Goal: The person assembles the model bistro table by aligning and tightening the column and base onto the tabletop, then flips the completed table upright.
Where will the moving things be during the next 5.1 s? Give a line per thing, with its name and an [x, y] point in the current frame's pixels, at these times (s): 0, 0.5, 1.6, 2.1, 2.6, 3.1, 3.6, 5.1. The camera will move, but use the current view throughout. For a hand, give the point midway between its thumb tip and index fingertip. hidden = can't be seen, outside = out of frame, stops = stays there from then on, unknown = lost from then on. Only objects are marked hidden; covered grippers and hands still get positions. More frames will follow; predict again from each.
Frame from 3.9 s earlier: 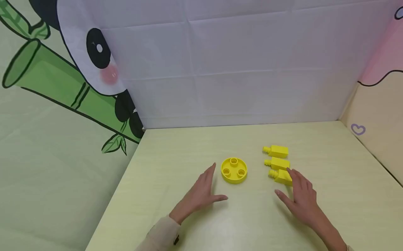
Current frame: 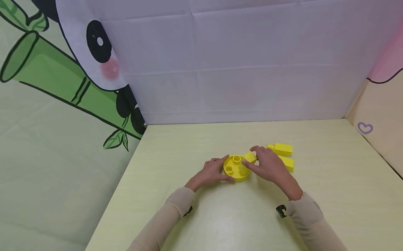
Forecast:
yellow square leg with threaded tip: [248, 161] [248, 165] [247, 168] [245, 168] [244, 168] [243, 167] [242, 166] [242, 163]
right hand: [242, 158] [243, 161] [241, 167] [240, 167] [240, 167] [238, 165] [235, 164] [237, 161]

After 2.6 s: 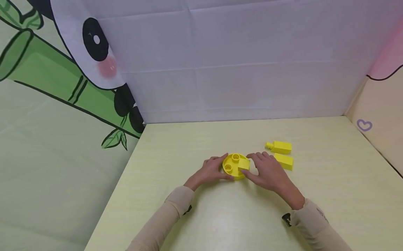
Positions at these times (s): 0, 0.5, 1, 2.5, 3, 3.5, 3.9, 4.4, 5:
right hand: [240, 165] [237, 163] [234, 162] [237, 159] [239, 157] [242, 160] [242, 163] [243, 165] [244, 166]

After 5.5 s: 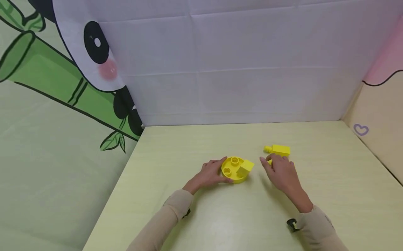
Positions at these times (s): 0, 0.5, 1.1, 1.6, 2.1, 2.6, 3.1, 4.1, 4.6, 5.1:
yellow square leg with threaded tip: [270, 162] [279, 164] [266, 154] [241, 152] [236, 154] [235, 154] [235, 155] [232, 155] [230, 152] [230, 151]
right hand: [258, 160] [281, 166] [265, 155] [240, 152] [231, 152] [230, 152] [231, 153] [228, 156] [225, 153] [225, 151]

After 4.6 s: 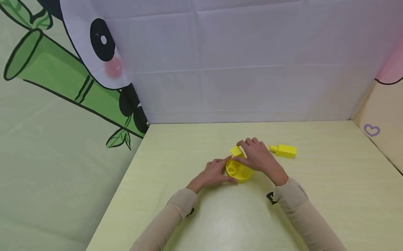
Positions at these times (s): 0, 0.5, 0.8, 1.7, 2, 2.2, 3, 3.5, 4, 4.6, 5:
right hand: [230, 153] [230, 150] [232, 150] [232, 148] [232, 146] [234, 146] [237, 148] [238, 149] [239, 153] [237, 153] [236, 154]

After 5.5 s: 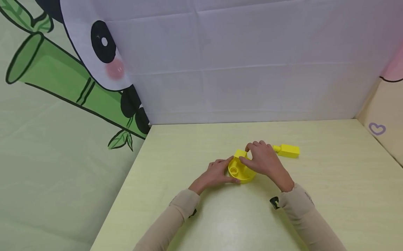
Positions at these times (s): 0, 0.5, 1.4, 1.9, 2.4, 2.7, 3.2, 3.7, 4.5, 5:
right hand: [238, 155] [237, 157] [231, 152] [234, 151] [234, 148] [237, 147] [237, 148] [238, 145] [287, 150] [282, 150]

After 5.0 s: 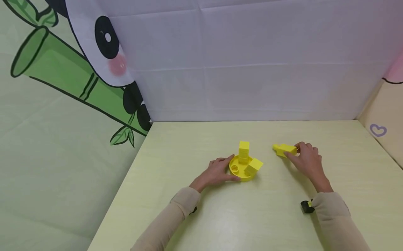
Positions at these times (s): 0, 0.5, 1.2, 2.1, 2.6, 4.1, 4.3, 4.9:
yellow square leg with threaded tip: [285, 150] [252, 149] [237, 158] [231, 159] [234, 160] [239, 161] [239, 161] [236, 163]
right hand: [283, 150] [251, 149] [231, 158] [224, 157] [227, 157] [234, 160] stops

